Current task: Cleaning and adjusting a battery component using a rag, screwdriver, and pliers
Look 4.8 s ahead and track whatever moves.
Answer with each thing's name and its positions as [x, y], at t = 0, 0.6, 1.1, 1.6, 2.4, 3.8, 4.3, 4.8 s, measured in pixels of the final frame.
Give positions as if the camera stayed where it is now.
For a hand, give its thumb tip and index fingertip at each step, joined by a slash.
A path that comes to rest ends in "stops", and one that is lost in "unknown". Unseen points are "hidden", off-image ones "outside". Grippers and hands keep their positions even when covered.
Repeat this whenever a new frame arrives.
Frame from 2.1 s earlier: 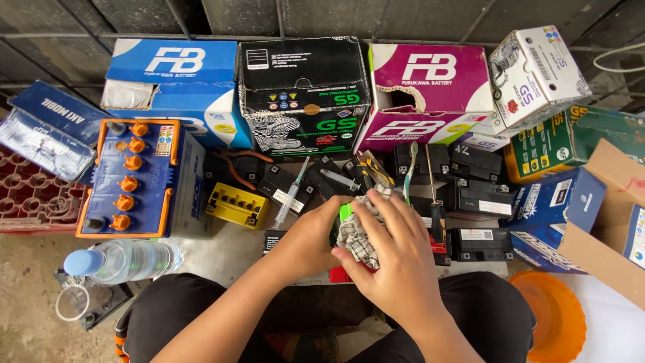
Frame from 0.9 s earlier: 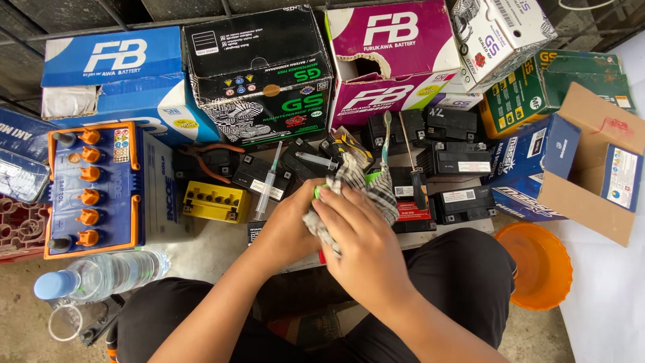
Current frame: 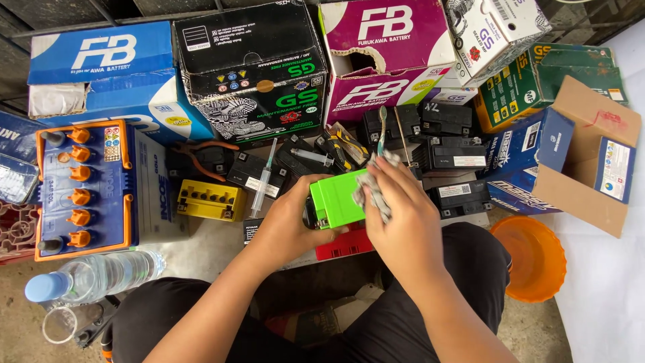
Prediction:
green battery: [341, 199] [342, 199] [343, 193] [343, 194] [342, 196] [305, 225] [298, 192] [310, 196]
grey checked rag: [375, 190] [376, 203] [361, 202] [351, 191] [362, 204] [354, 220] [332, 254] [356, 204]
left hand: [339, 235]/[329, 180] [338, 236]/[330, 182] [328, 230]/[331, 183] [328, 230]/[324, 183] [332, 230]/[332, 181] [271, 196]/[311, 192] [254, 178]/[295, 174] [275, 173]/[321, 183]
right hand: [366, 191]/[368, 169] [366, 207]/[364, 185] [332, 238]/[318, 209] [322, 213]/[310, 178] [336, 237]/[321, 214] [347, 214]/[342, 192] [326, 265]/[333, 251] [348, 225]/[341, 209]

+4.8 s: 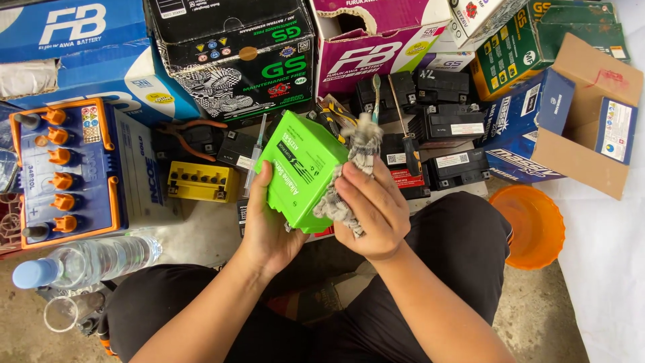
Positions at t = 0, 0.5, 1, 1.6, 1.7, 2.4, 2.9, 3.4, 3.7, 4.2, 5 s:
green battery: [302, 171] [301, 170] [300, 172] [304, 166] [298, 164] [297, 173] [290, 170] [303, 182] [319, 209] [305, 199] [283, 176]
grey checked rag: [350, 176] [350, 169] [343, 173] [317, 209] [327, 199] [351, 157] [341, 159] [365, 181] [363, 180] [357, 217] [323, 199]
left hand: [263, 149]/[314, 159] [263, 156]/[310, 163] [267, 162]/[312, 169] [266, 160]/[314, 170] [264, 159]/[312, 168] [255, 165]/[304, 167] [254, 165]/[302, 168] [266, 165]/[310, 172] [290, 185]/[319, 183] [279, 167]/[305, 174] [268, 181]/[254, 165]
right hand: [343, 199]/[335, 182] [347, 197]/[339, 176] [340, 200]/[328, 184] [303, 251]/[288, 233] [313, 250]/[297, 223] [354, 177]/[347, 155] [325, 208]/[316, 176] [364, 196]/[360, 177] [358, 175]/[342, 153] [357, 216]/[346, 194] [302, 234]/[279, 229]

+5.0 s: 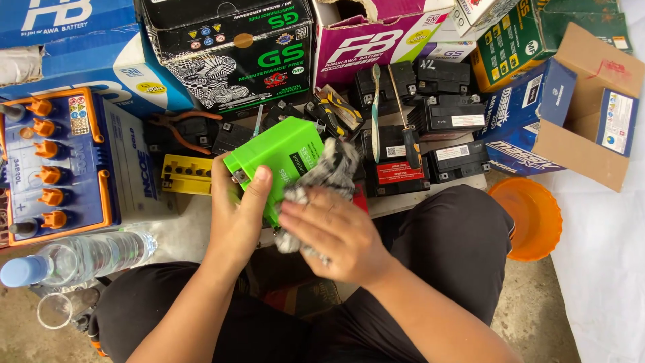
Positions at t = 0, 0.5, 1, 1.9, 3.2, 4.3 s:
green battery: [279, 166] [293, 172] [321, 202] [344, 259] [308, 218] [279, 190]
grey checked rag: [321, 190] [337, 180] [358, 151] [356, 206] [356, 172] [330, 201]
left hand: [264, 172]/[249, 156] [288, 187]/[258, 158] [336, 229]/[297, 176] [328, 249]/[327, 202] [273, 176]/[307, 173] [225, 161]/[273, 159]
right hand: [299, 226]/[275, 221] [322, 208]/[307, 197] [358, 162]/[351, 138] [352, 221]/[333, 210] [362, 170]/[350, 141] [326, 220]/[322, 190]

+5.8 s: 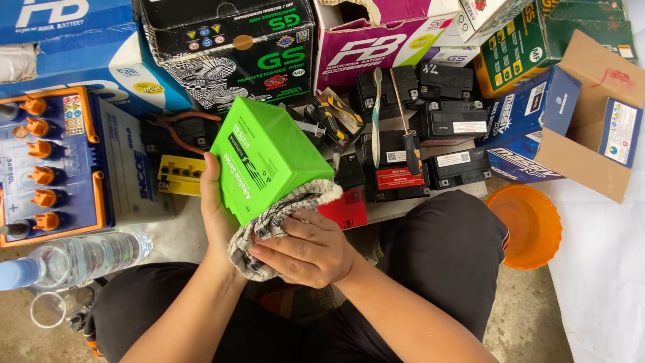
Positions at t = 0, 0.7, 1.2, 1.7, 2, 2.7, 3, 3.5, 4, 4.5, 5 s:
green battery: [267, 161] [265, 166] [293, 216] [329, 242] [305, 219] [268, 158] [259, 173] [254, 159] [294, 188] [330, 244] [329, 279]
grey checked rag: [274, 224] [298, 218] [347, 182] [357, 169] [350, 172] [280, 210] [324, 162] [290, 193] [346, 170] [356, 190] [363, 244]
left hand: [208, 153]/[262, 149] [199, 155]/[258, 152] [255, 185]/[290, 183] [307, 216]/[305, 193] [275, 189]/[286, 176] [211, 146]/[258, 152] [210, 151]/[268, 153] [208, 148]/[259, 148] [251, 168]/[299, 165] [303, 225]/[304, 201] [317, 263]/[312, 203]
right hand: [270, 268]/[250, 251] [288, 262]/[269, 239] [345, 177]/[328, 150] [378, 151]/[368, 138] [360, 179]/[353, 167] [267, 264]/[259, 236] [311, 204]/[318, 170] [262, 268]/[248, 243] [368, 192]/[364, 155] [383, 151]/[369, 127] [340, 222]/[306, 199]

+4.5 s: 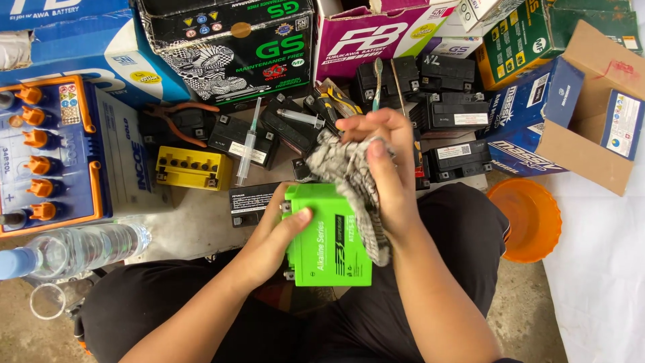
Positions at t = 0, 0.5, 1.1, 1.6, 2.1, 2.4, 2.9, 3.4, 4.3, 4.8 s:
green battery: [328, 237] [327, 271] [328, 259] [309, 249] [311, 214] [297, 169] [343, 150] [355, 156] [329, 159] [329, 159]
grey checked rag: [353, 182] [360, 235] [351, 208] [355, 239] [388, 216] [401, 184] [420, 160] [419, 158] [321, 244] [223, 184]
left hand: [300, 218]/[302, 195] [314, 255]/[309, 196] [327, 258]/[322, 210] [320, 255]/[310, 206] [309, 227]/[291, 171] [311, 179]/[269, 131] [354, 183]/[342, 121] [357, 185]/[346, 133] [333, 283]/[328, 232] [208, 204]/[201, 169]
right hand: [379, 141]/[366, 117] [336, 213]/[303, 191] [352, 177]/[322, 163] [331, 234]/[325, 225] [367, 207]/[364, 200] [392, 159]/[390, 154] [445, 124]/[443, 118] [453, 125]/[450, 119] [359, 265]/[343, 199] [320, 213]/[322, 194]

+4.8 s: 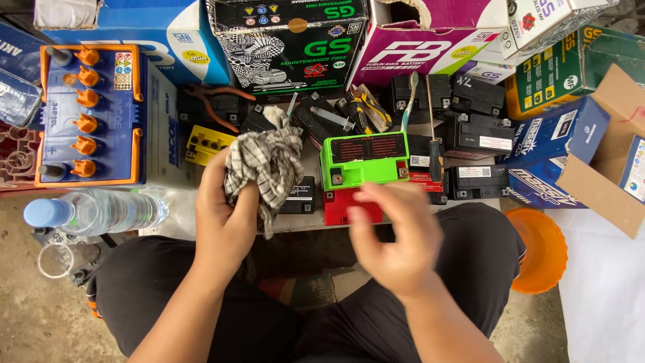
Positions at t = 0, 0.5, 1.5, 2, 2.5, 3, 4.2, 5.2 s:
grey checked rag: [264, 166] [310, 174] [317, 180] [294, 198] [395, 202] [360, 179] [327, 222] [220, 196]
left hand: [248, 183]/[246, 149] [302, 183]/[305, 157] [306, 192]/[314, 172] [284, 208]/[297, 186] [345, 231]/[348, 173] [334, 189]/[346, 134] [314, 288]/[316, 183] [231, 216]/[223, 173]
right hand: [357, 207]/[364, 189] [389, 138]/[372, 126] [400, 129]/[371, 135] [403, 152]/[398, 116] [384, 216]/[418, 191] [363, 196]/[355, 178] [338, 238]/[356, 187] [495, 131]/[515, 115]

